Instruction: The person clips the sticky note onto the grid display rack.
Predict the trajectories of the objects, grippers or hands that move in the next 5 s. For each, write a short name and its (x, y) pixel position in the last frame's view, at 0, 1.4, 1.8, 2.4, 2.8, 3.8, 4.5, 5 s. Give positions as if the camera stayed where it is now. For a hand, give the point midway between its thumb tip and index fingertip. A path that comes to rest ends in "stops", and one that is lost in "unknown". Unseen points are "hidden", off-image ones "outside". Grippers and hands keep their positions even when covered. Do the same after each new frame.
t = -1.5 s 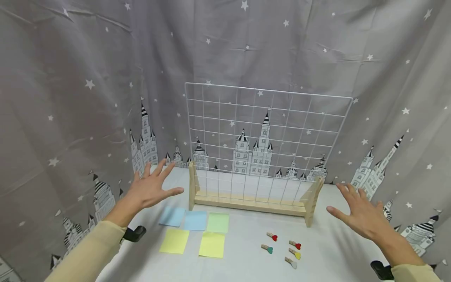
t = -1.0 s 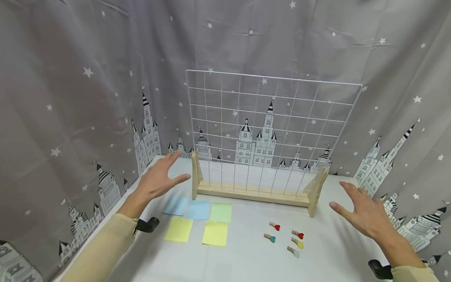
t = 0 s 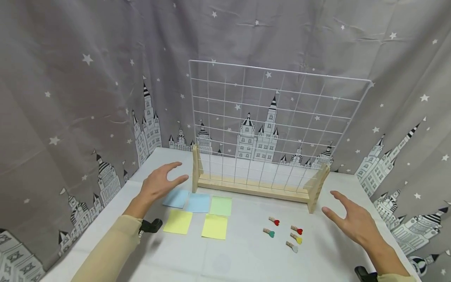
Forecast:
left hand: (176, 169) (168, 184) (165, 186) stops
right hand: (318, 199) (314, 203) (313, 204) (312, 204) (311, 204) (297, 214) (293, 219) (293, 225)

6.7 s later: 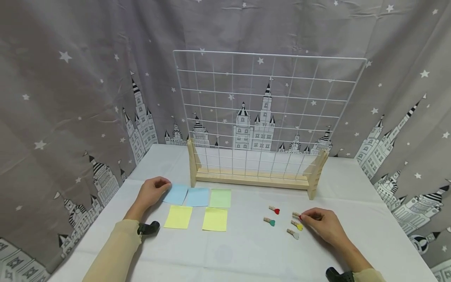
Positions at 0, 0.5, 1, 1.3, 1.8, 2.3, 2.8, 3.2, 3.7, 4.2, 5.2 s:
blue sticky note: (176, 193) (176, 192) (177, 185) (180, 178) (186, 170) (192, 163) (201, 153) (205, 146) (208, 138) (215, 132) (219, 123)
red heart clothespin: (298, 215) (305, 209) (309, 205) (310, 198) (312, 190) (309, 182) (307, 173) (304, 164) (293, 154) (284, 142) (253, 122)
left hand: (162, 183) (160, 181) (160, 176) (164, 168) (170, 159) (176, 151) (183, 143) (187, 137) (189, 127) (196, 122) (202, 112)
right hand: (292, 215) (298, 209) (301, 202) (304, 195) (305, 189) (301, 182) (300, 171) (294, 162) (287, 150) (278, 138) (248, 119)

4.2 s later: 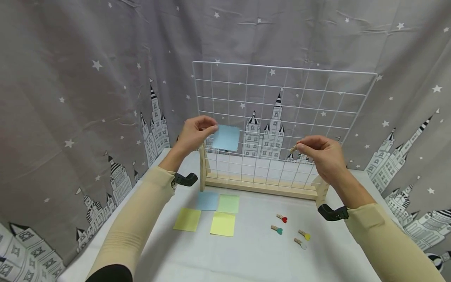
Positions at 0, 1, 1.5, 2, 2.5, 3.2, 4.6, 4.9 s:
blue sticky note: (226, 138) (231, 129) (233, 128) stops
red heart clothespin: (294, 149) (264, 129) (254, 122) (244, 116) (238, 114) stops
left hand: (209, 127) (215, 118) (217, 117) stops
right hand: (288, 145) (259, 126) (250, 119) (238, 113) (232, 111) stops

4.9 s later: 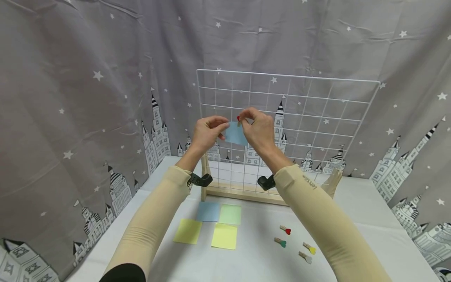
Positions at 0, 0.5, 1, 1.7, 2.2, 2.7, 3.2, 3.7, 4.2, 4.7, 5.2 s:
left hand: (221, 123) (219, 123) (217, 125) (214, 129) (208, 134) (202, 140) (199, 150) (196, 160) (193, 172) (192, 181) (193, 189)
right hand: (233, 118) (236, 118) (247, 123) (256, 132) (271, 137) (290, 148) (298, 167) (304, 184) (308, 199) (308, 209) (310, 215)

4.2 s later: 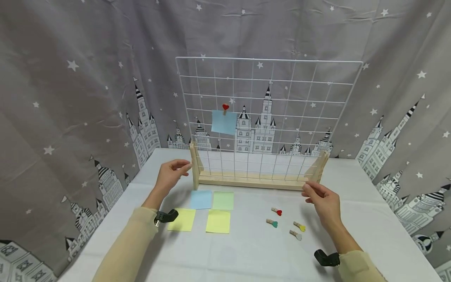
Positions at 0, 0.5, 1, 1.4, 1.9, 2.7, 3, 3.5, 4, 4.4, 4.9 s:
yellow heart clothespin: (300, 226) (300, 226) (300, 226) (300, 226) (300, 226) (298, 223) (299, 224) (299, 224) (300, 219) (301, 214) (302, 208)
left hand: (183, 163) (183, 172) (184, 180) (184, 183) (185, 185) (186, 188) (186, 188) (186, 189) (187, 188) stops
right hand: (297, 183) (297, 192) (299, 198) (299, 203) (295, 213) (290, 222) (291, 224) (291, 223) (292, 219) (292, 213) (295, 209)

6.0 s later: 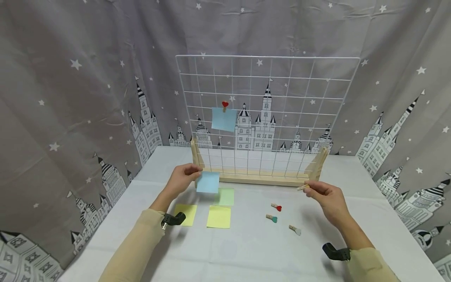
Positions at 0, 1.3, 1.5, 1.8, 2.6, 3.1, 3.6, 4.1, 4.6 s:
blue sticky note: (208, 183) (227, 163) (231, 160) (236, 156) (249, 138) (253, 131) (254, 130) (254, 125) (255, 124)
yellow heart clothespin: (302, 187) (299, 175) (299, 173) (299, 167) (288, 146) (280, 133) (276, 121) (268, 116) (264, 107)
left hand: (194, 171) (213, 152) (215, 148) (221, 143) (233, 127) (237, 120) (238, 118) (238, 114) (238, 112)
right hand: (296, 186) (291, 172) (291, 171) (291, 166) (280, 146) (273, 131) (267, 121) (260, 112) (255, 105)

